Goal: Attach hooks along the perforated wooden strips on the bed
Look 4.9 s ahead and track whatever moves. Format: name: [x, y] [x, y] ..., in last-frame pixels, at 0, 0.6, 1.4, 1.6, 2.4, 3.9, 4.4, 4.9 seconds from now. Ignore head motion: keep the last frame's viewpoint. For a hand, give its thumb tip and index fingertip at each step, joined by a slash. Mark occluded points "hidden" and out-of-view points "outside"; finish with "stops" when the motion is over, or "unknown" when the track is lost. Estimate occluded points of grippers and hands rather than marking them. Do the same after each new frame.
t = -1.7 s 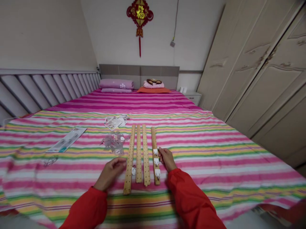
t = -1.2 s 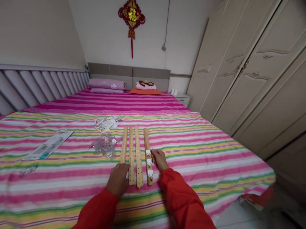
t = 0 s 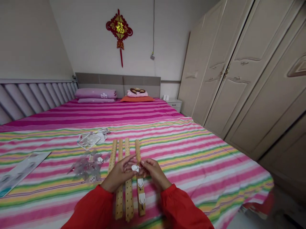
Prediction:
white adhesive hook: [135, 168] [140, 159] [141, 157] [141, 156] [141, 156] [139, 158] [139, 160] [139, 161]
left hand: [138, 172]/[137, 155] [142, 156]/[141, 154] [143, 155]/[141, 156] [142, 154]/[141, 154] [142, 156]/[142, 152] [141, 157]/[137, 158] [139, 159]/[137, 159] [139, 159]/[137, 159]
right hand: [141, 162]/[140, 166] [142, 160]/[142, 160] [142, 153]/[143, 155] [142, 154]/[142, 154] [142, 154]/[142, 153] [139, 155]/[141, 156] stops

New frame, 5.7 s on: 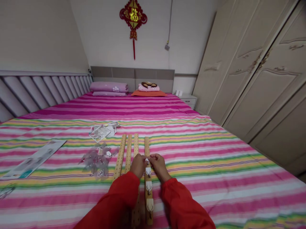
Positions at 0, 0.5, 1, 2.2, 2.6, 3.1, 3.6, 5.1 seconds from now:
white adhesive hook: [109, 154] [109, 154] hidden [121, 146] [143, 148] [147, 149] [148, 151] [147, 153]
left hand: [146, 162]/[148, 164] [147, 160]/[147, 163] [109, 156]/[113, 155] [121, 144]/[120, 144] [141, 146]/[140, 145] [148, 147]/[146, 146] [145, 150]/[146, 148] [146, 153]/[149, 154]
right hand: [149, 157]/[151, 157] [149, 155]/[150, 159] [152, 153]/[152, 161] [153, 153]/[152, 159] [151, 148]/[150, 150] [149, 148]/[151, 151] [148, 149]/[151, 153] [149, 148]/[151, 155]

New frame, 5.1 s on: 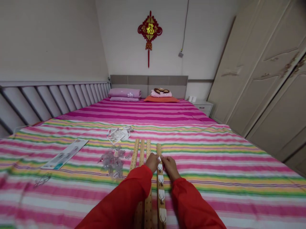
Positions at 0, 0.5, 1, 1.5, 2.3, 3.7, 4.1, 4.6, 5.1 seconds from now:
white adhesive hook: hidden hidden hidden [130, 137] [165, 158] [162, 154] [160, 153] [160, 154] [163, 149]
left hand: [159, 160]/[161, 161] [115, 150]/[113, 152] [115, 152]/[111, 152] [129, 140]/[129, 139] [162, 158]/[167, 158] [163, 154]/[160, 152] [159, 152]/[157, 149] [157, 154]/[160, 152] [163, 147]/[160, 146]
right hand: [161, 154]/[163, 162] [163, 154]/[164, 162] [164, 154]/[164, 162] [165, 154]/[165, 161] [166, 156]/[163, 156] [164, 152]/[163, 149] [157, 158]/[160, 145] [162, 154]/[158, 150] [164, 149]/[164, 150]

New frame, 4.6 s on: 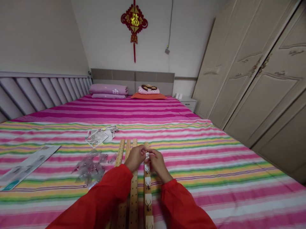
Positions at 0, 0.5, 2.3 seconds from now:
left hand: [144, 155]/[147, 153] [149, 148]/[147, 147] [145, 151]/[144, 148]
right hand: [149, 155]/[145, 151] [150, 149]/[151, 150] [148, 148]/[151, 151]

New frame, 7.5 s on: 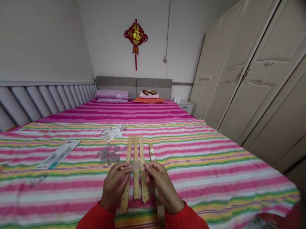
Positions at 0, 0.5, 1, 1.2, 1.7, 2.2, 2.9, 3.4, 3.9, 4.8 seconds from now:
clear adhesive hook: [137, 165] [150, 164] [155, 155] [154, 148] [152, 145] stops
perforated wooden strip with hooks: [153, 167] [153, 167] [153, 167] [153, 167] [153, 167] [153, 167] [153, 167] [153, 167] [153, 167] [156, 177]
left hand: [126, 172]/[131, 170] [143, 170]/[147, 168] [154, 154]/[153, 156] [154, 146]/[152, 148] [150, 145]/[149, 145] [148, 146]/[150, 146] [152, 147]/[154, 150] [151, 147]/[153, 149] [147, 147]/[146, 145] [104, 168]/[106, 173]
right hand: [146, 163]/[146, 168] [155, 160]/[154, 161] [157, 150]/[157, 150] [156, 145]/[157, 147] [154, 144]/[154, 143] [153, 145]/[153, 145] [152, 147]/[149, 145] [151, 147]/[149, 146] unknown

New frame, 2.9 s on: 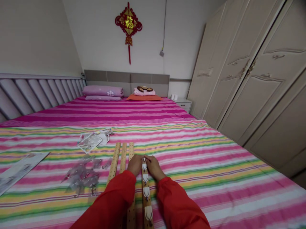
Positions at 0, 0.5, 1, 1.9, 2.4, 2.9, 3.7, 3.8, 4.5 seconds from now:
white adhesive hook: [146, 192] [146, 192] [146, 192] [146, 192] [156, 189] [167, 186] [201, 177] [200, 178] [198, 183]
white adhesive hook: [146, 178] [146, 178] [146, 178] [146, 178] [153, 176] [162, 174] [196, 166] [195, 167] [191, 172]
white adhesive hook: [144, 167] [144, 167] [144, 167] [144, 167] [151, 165] [158, 162] [192, 158] [191, 159] [187, 162]
clear adhesive hook: [144, 159] [144, 159] [144, 159] [144, 159] [149, 157] [155, 155] [188, 151] [187, 151] [183, 155]
perforated wooden strip with hooks: [148, 205] [148, 205] [148, 205] [148, 219] [160, 214] [174, 209] [209, 195] [208, 194] [202, 196]
perforated wooden strip: [131, 149] [131, 149] [131, 149] [131, 149] [131, 149] [131, 149] [131, 149] [131, 149] [134, 182]
left hand: [144, 159]/[147, 162] [143, 160]/[146, 161] [136, 163]/[137, 158] [68, 203]/[73, 208] [72, 201]/[75, 207] [73, 201]/[73, 210] [73, 201]/[74, 209] [72, 202]/[73, 210] [70, 203]/[75, 209]

